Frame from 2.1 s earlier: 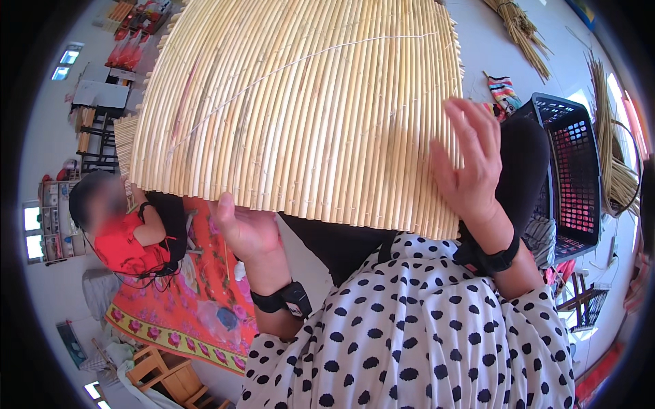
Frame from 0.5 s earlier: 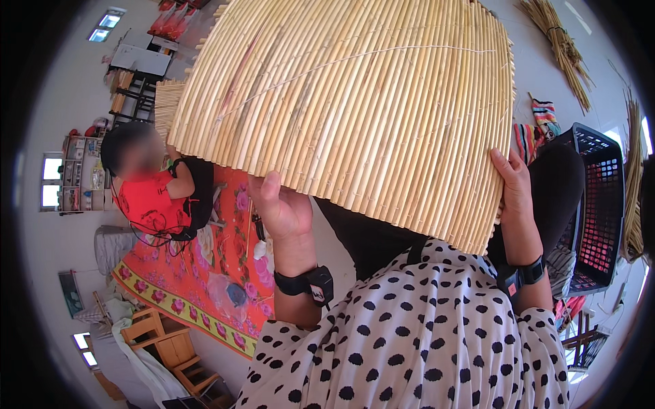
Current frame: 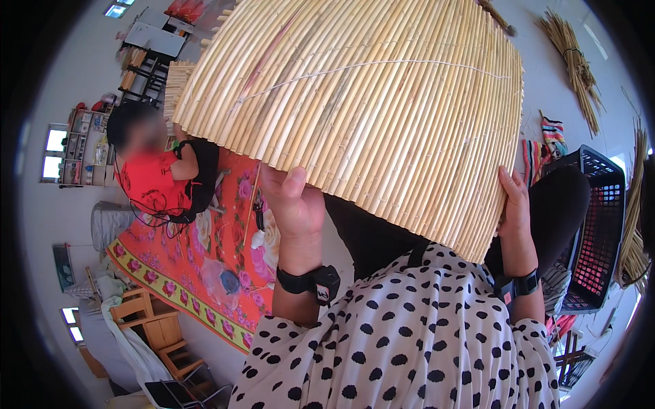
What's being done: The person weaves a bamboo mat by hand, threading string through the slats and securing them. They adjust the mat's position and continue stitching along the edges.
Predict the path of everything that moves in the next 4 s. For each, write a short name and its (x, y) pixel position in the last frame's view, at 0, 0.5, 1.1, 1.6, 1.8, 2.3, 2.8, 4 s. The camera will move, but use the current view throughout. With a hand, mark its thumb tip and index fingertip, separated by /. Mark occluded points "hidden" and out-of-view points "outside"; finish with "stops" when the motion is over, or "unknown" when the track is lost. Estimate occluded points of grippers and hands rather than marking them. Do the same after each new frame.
woven bamboo mat: (363, 107) (386, 102) (403, 93) (416, 41) (453, 52) (481, 76) (454, 104) (453, 140)
white string: (363, 63) (387, 87) (415, 75) (435, 97) (482, 138) (496, 126) (482, 137) (462, 145)
left hand: (295, 170)/(280, 128) (321, 156)/(304, 128) (292, 184)/(277, 146) (321, 211)/(310, 163) (342, 213)/(332, 163) (343, 207)/(339, 161) (372, 213)/(365, 171) (405, 195)/(408, 181)
right hand: (502, 166)/(491, 161) (489, 180)/(482, 180) (494, 172)/(490, 162) (552, 191)/(556, 172) (573, 215)/(575, 195) (583, 218)/(571, 192) (578, 192)/(555, 177) (491, 252)/(489, 251)

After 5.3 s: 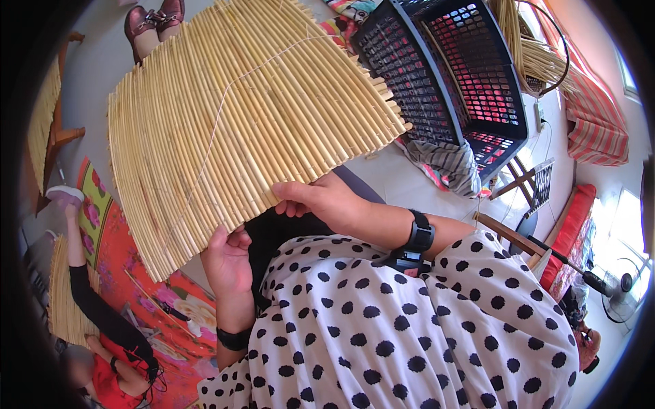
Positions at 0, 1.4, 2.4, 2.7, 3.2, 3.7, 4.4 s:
woven bamboo mat: (241, 118) (192, 148) (191, 146) (196, 141) (232, 115) (225, 122) (191, 141)
white string: (225, 92) (228, 126) (233, 123) (234, 121) (232, 96) (232, 103) (240, 113)
left hand: (216, 228)/(218, 214) (227, 219)/(249, 213) (208, 228)/(236, 217) (203, 232)/(226, 217) (199, 233)/(214, 221) (184, 246)/(221, 231) (205, 235)/(223, 225)
right hand: (274, 186)/(274, 191) (272, 200)/(270, 203) (255, 201)/(257, 207) (258, 204)/(260, 207) (251, 214)/(254, 215) (300, 157)/(296, 177) (291, 172)/(288, 194)

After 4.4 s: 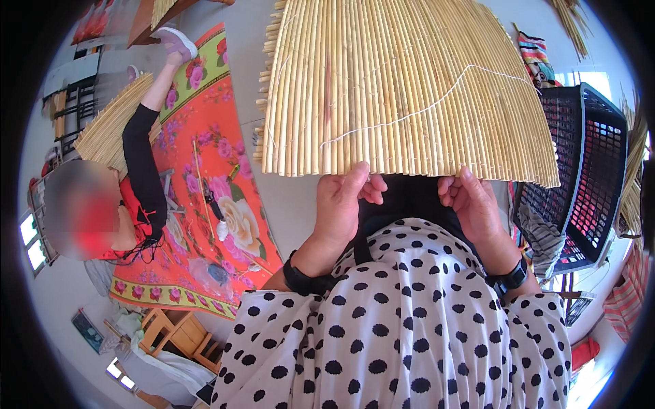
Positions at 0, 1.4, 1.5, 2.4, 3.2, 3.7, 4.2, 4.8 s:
woven bamboo mat: (399, 77) (447, 71) (440, 72) (441, 72) (423, 66) (414, 65) (418, 66) (412, 71)
white string: (450, 90) (457, 74) (446, 80) (372, 84) outside (329, 8) stops
left hand: (355, 162)/(373, 165) (354, 143)/(354, 125) (357, 142)/(355, 130) (307, 52)/(312, 45) outside (330, 142)/(318, 123) (323, 134)/(315, 133) (262, 134)/(279, 121)
right hand: (465, 166)/(447, 181) (426, 163)/(420, 166) (427, 163)/(422, 165) (427, 167)/(422, 172) (435, 170)/(425, 171) (439, 171)/(430, 170) (439, 164)/(429, 167) (444, 160)/(434, 160)

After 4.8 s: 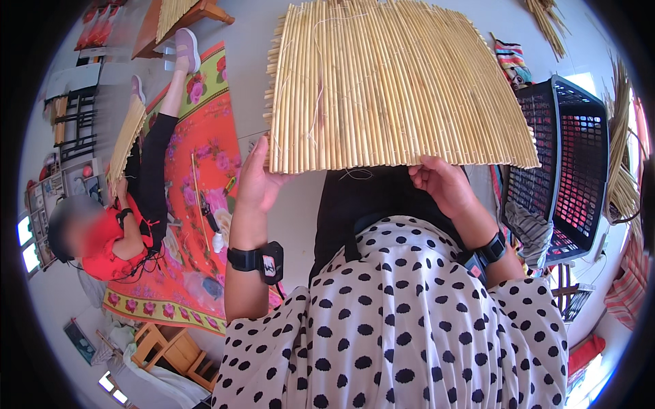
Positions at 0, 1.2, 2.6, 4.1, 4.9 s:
woven bamboo mat: (391, 80) (402, 86) (421, 80) (439, 75) (423, 86)
white string: (317, 29) (331, 29) hidden hidden hidden
left hand: (261, 138)/(275, 129) (275, 163)/(285, 153) (261, 145)/(272, 137) (318, 137)/(330, 135) (276, 156)/(287, 148)
right hand: (424, 157)/(416, 158) (371, 163)/(369, 166) (499, 114)/(488, 110) (502, 111)/(497, 110) (533, 133)/(513, 133)

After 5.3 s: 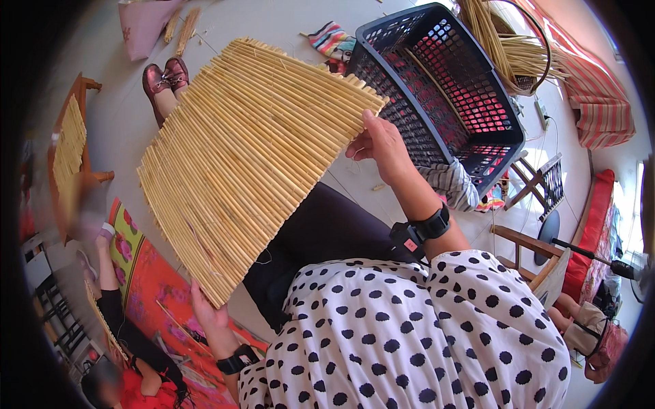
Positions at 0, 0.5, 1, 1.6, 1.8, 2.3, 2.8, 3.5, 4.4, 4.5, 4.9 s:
woven bamboo mat: (246, 155) (223, 168) (231, 157) (228, 163) (226, 171) (228, 174) (234, 172) (241, 158) (236, 152) stops
white string: hidden (149, 184) (157, 171) (159, 171) (156, 173) (150, 181) (149, 179) (161, 173) (157, 166) (154, 168) (150, 171)
left hand: (190, 280)/(199, 265) (195, 283)/(209, 271) (193, 247)/(204, 237) (190, 248)/(202, 235) (187, 253)/(203, 241) (196, 255)/(206, 245) (200, 281)/(206, 267) (196, 281)/(199, 270) (197, 279)/(205, 270) stops
right hand: (365, 108)/(345, 128) (390, 93)/(375, 98) (403, 71)/(391, 76) (374, 78)/(371, 77) (368, 82)/(366, 79) (349, 89)/(350, 85) (336, 109)/(332, 120) (308, 165)/(310, 176) (347, 132)/(337, 129) stops

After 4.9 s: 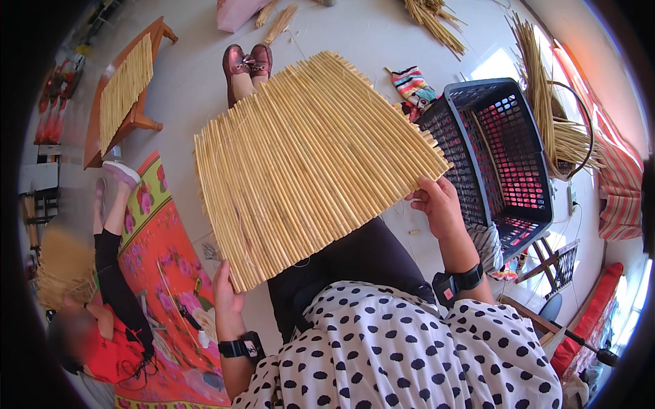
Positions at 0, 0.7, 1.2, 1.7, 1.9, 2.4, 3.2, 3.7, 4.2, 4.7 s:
woven bamboo mat: (309, 158) (294, 166) (271, 179) (270, 167) (270, 165) (278, 183) (298, 175) (308, 155) (302, 159) (296, 164)
white string: (223, 138) (210, 151) (198, 164) (194, 161) (195, 158) (198, 160) (209, 157) (221, 153) (217, 161) (213, 160)
left hand: (225, 260)/(233, 252) (230, 259)/(234, 246) (190, 257)/(209, 241) (268, 256)/(260, 240) (280, 252)/(269, 235) (261, 250)/(277, 235) (299, 306)/(292, 288) (337, 242)/(310, 195) (240, 226)/(219, 222) (230, 241)/(239, 235)
right hand: (422, 176)/(413, 172) (370, 196)/(360, 195) (369, 173)/(358, 170) (362, 163)/(349, 163) (365, 163)/(352, 163) (363, 192)/(351, 191) (343, 215)/(338, 210) (352, 217)/(347, 210) (364, 210)/(359, 196) (377, 199)/(369, 185)

